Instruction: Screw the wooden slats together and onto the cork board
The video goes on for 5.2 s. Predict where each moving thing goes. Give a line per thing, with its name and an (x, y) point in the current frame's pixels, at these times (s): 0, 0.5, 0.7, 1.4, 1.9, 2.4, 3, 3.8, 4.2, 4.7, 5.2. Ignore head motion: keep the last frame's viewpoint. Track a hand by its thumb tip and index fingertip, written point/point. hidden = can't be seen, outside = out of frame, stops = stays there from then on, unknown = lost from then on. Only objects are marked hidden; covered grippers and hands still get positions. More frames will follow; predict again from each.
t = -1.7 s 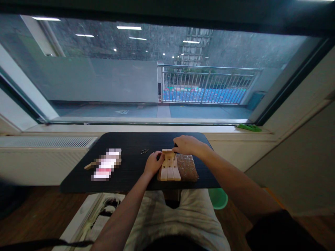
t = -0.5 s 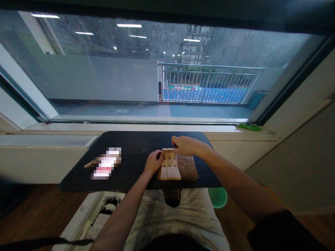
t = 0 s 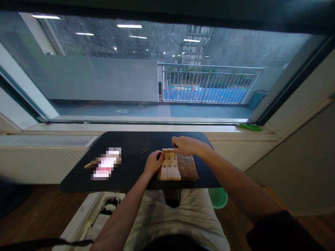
right hand: (174, 149)/(174, 148) (175, 149)/(174, 147) (175, 148)/(174, 147) (173, 148)/(174, 145) (175, 148)/(176, 146) (174, 147)/(175, 145) (176, 147)/(172, 140) stops

